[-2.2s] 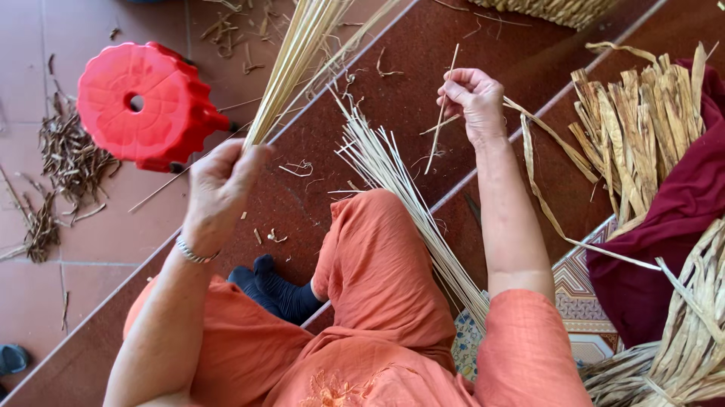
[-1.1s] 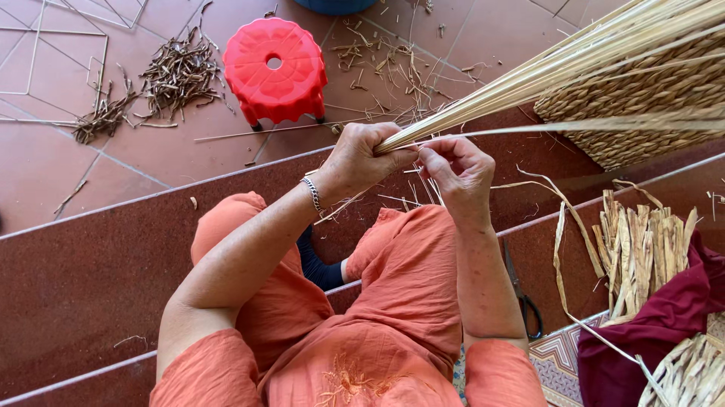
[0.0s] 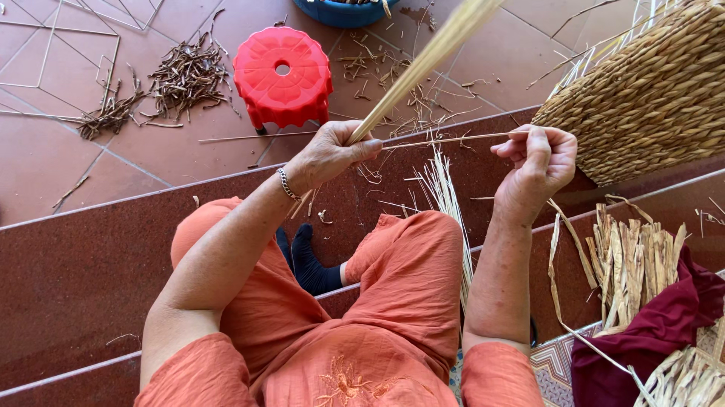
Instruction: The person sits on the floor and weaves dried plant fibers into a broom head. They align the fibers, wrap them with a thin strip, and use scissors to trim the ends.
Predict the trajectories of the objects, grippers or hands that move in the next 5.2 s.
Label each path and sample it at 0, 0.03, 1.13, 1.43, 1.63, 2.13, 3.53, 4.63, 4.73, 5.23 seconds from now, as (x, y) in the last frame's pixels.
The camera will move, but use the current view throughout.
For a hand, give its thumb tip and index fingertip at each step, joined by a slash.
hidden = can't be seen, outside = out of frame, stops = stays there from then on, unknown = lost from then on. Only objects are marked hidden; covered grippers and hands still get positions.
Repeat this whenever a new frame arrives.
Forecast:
bundle of long thin reeds: (413, 77) (416, 77) (337, 84) (299, 90) (294, 108) (342, 112) (422, 161) (248, 106) (242, 114) (252, 128)
short reed piece: (453, 139) (453, 139) (398, 135) (433, 166) (478, 248) (486, 273) (486, 273) hidden hidden hidden
long single reed: (289, 135) (289, 135) (289, 135) (289, 135) (289, 135) (289, 135) (289, 135) (289, 135) (289, 135) (323, 122)
left hand: (377, 148)/(374, 152) (376, 148)/(374, 151) (340, 119)/(333, 124) (300, 114)/(294, 106) (279, 124)/(279, 126) (313, 125)/(313, 138) (359, 171)/(363, 167) (244, 128)/(251, 130) (240, 136)/(246, 138) (248, 148)/(252, 150)
right hand: (538, 129)/(539, 133) (537, 128)/(538, 132) (461, 139)/(460, 140) (487, 178)/(486, 180) (526, 268)/(524, 271) (501, 329)/(507, 331) (383, 160)/(376, 158) (353, 132)/(352, 124) (350, 133)/(349, 119) (346, 135)/(346, 135)

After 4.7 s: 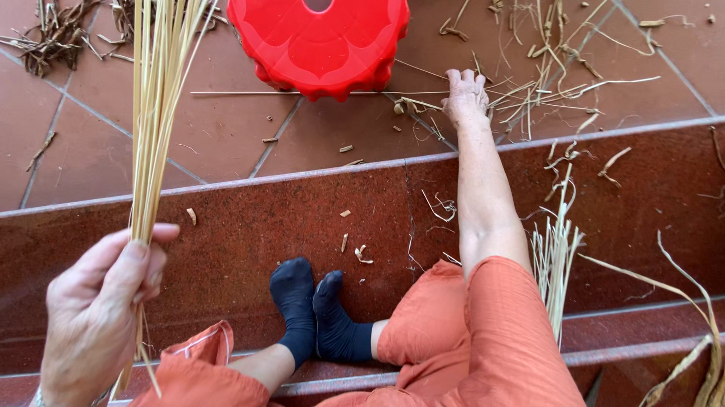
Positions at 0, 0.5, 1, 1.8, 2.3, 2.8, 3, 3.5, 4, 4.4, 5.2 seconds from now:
bundle of long thin reeds: (152, 153) (211, 134) (248, 111) (639, 325) (404, 403) (292, 370) (294, 308) (434, 285) (414, 291) (420, 306) (386, 259)
long single reed: (379, 93) (386, 91) (459, 64) outside outside (408, 273) (533, 304) (527, 354) (461, 363) (449, 341) (564, 327)
left hand: (142, 248)/(168, 232) (195, 210)/(213, 201) (232, 189)/(251, 183) (496, 351)/(494, 332) outside (334, 378)/(340, 357) (348, 317)/(353, 298) (451, 318)/(449, 301) (452, 311)/(448, 292) (440, 329)/(457, 311) (400, 266)/(412, 274)
right hand: (438, 102)/(444, 68) (426, 84)/(426, 82) (484, 62)/(479, 56) outside outside (444, 338)/(433, 332) (477, 336)/(468, 325) (476, 349)/(479, 334) (434, 358)/(438, 343) (420, 340)/(423, 331) (483, 315)/(529, 297)

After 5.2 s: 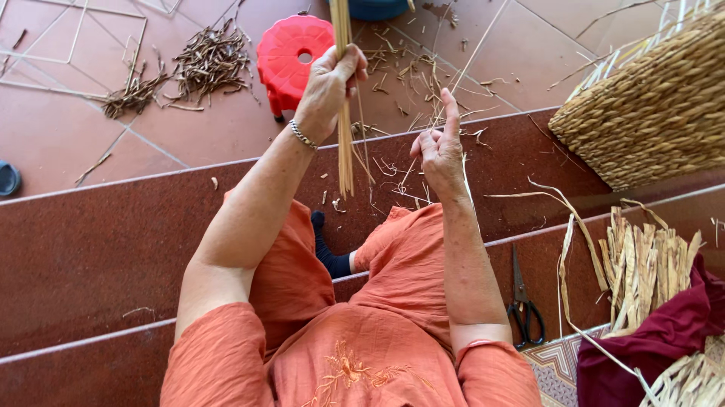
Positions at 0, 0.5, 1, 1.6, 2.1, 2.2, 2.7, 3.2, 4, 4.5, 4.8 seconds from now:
bundle of long thin reeds: (342, 40) (339, 94) (374, 83) (408, 55) (384, 75) (382, 71) (365, 63) (376, 64) (432, 59) (425, 53) (417, 46)
short reed piece: (560, 296) (560, 296) (560, 296) (560, 296) (560, 296) (560, 296) (560, 296) (560, 296) (532, 244) (543, 239) (542, 241)
long single reed: (462, 74) (531, 153) (519, 162) (417, 79) hidden hidden hidden hidden hidden hidden hidden
left hand: (352, 47)/(362, 65) (355, 59)/(346, 74) (383, 56)/(377, 72) (416, 66)/(426, 71) (391, 48)/(394, 60) (394, 50)/(393, 60) (388, 63)/(392, 72) (378, 56)/(380, 70) (417, 71)/(411, 87) (415, 63)/(410, 78) (408, 54)/(410, 66)
right hand: (425, 135)/(446, 94) (506, 188)/(503, 182) (500, 194)/(504, 183) (412, 153)/(412, 142) (439, 155)/(413, 149) (433, 162)/(405, 149) (421, 151)/(397, 140) (512, 205)/(512, 206) (524, 258)/(529, 253) (543, 252)/(550, 249) (525, 216)/(525, 217)

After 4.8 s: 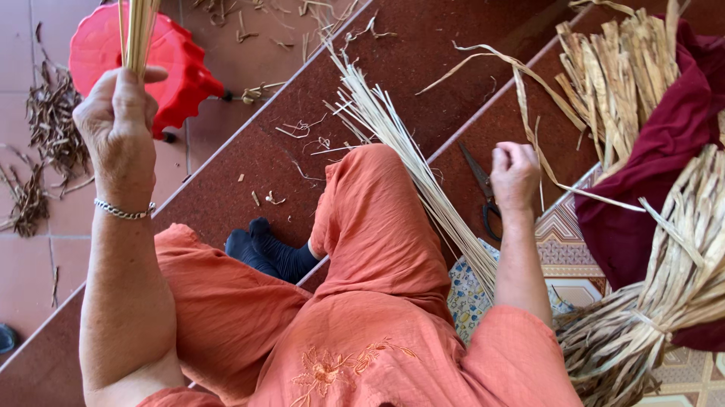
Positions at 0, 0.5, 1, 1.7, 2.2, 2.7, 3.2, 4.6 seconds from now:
bundle of long thin reeds: (136, 45) (135, 48) (125, 52) (136, 74) outside outside (249, 5) outside
thin fiber thread: hidden hidden outside outside outside (287, 47) (228, 53) (255, 25)
left hand: (127, 74)/(160, 83) (106, 94)/(143, 99) (98, 112)/(115, 123) (116, 123)/(129, 136) (145, 47)/(149, 47) (260, 33)/(266, 23) (222, 39)/(217, 36) (266, 33)/(259, 26)
right hand: (498, 147)/(499, 147) (463, 119)/(464, 111) outside outside outside (300, 46)/(291, 39) (241, 69)/(233, 59) (272, 15)/(265, 21)

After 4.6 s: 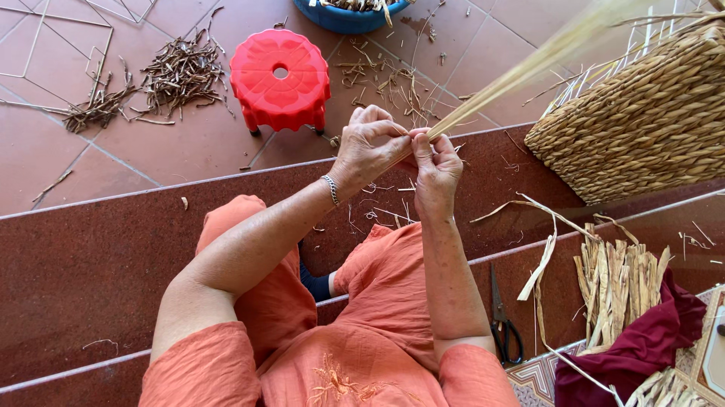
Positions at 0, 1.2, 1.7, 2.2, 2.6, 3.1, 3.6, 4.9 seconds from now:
bundle of long thin reeds: (470, 107) (430, 119) (433, 114) (417, 132) (428, 138) (389, 109) (300, 67) (384, 58)
curled dried fiber strip: (336, 141) (336, 141) (336, 141) (336, 141) (336, 141) (336, 141) (336, 141) (361, 120)
thin fiber thread: (410, 136) (393, 151) (394, 152) (391, 150) (394, 150) (364, 108) hidden hidden
left hand: (408, 142)/(404, 134) (380, 156)/(383, 147) (380, 166)/(379, 162) (386, 149)/(379, 144) (387, 154)/(383, 146) (370, 121)/(369, 125) (302, 57)/(309, 62) (353, 105)/(352, 91)
right hand: (424, 136)/(413, 135) (405, 155)/(405, 145) (404, 156)/(404, 146) (398, 158)/(397, 152) (417, 139)/(418, 134) (383, 110)/(393, 91) (384, 133)/(385, 134) (371, 102)/(380, 96)

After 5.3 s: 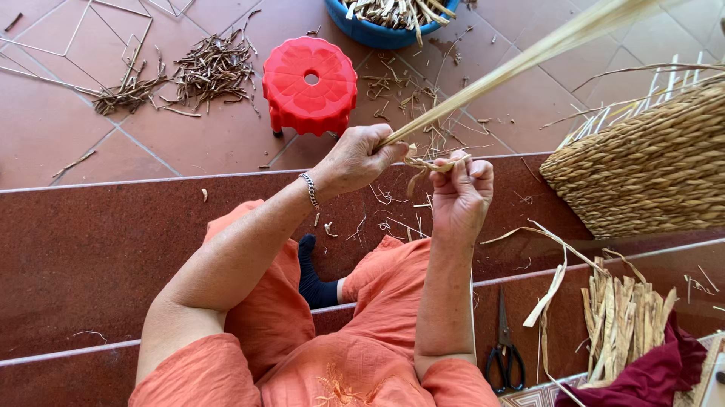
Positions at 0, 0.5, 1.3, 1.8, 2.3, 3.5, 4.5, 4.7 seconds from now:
bundle of long thin reeds: (459, 99) (484, 111) (554, 199) (570, 201) (544, 184) (476, 180) (440, 120) (450, 144)
curled dried fiber strip: (425, 165) (430, 193) (447, 216) (450, 216) (445, 220) (436, 230) (446, 218) (464, 217)
left hand: (404, 149)/(401, 151) (428, 167)/(430, 172) (429, 211)/(424, 194) (431, 215)/(423, 212) (430, 196)/(420, 191) (407, 212)/(402, 212) (403, 177)/(399, 175) (421, 177)/(413, 177)
right hand: (464, 161)/(471, 167) (449, 184)/(454, 161) (460, 204)/(461, 184) (472, 197)/(475, 190) (449, 212)/(458, 192) (420, 223)/(419, 216) (444, 242)/(449, 244) (471, 248)/(469, 244)

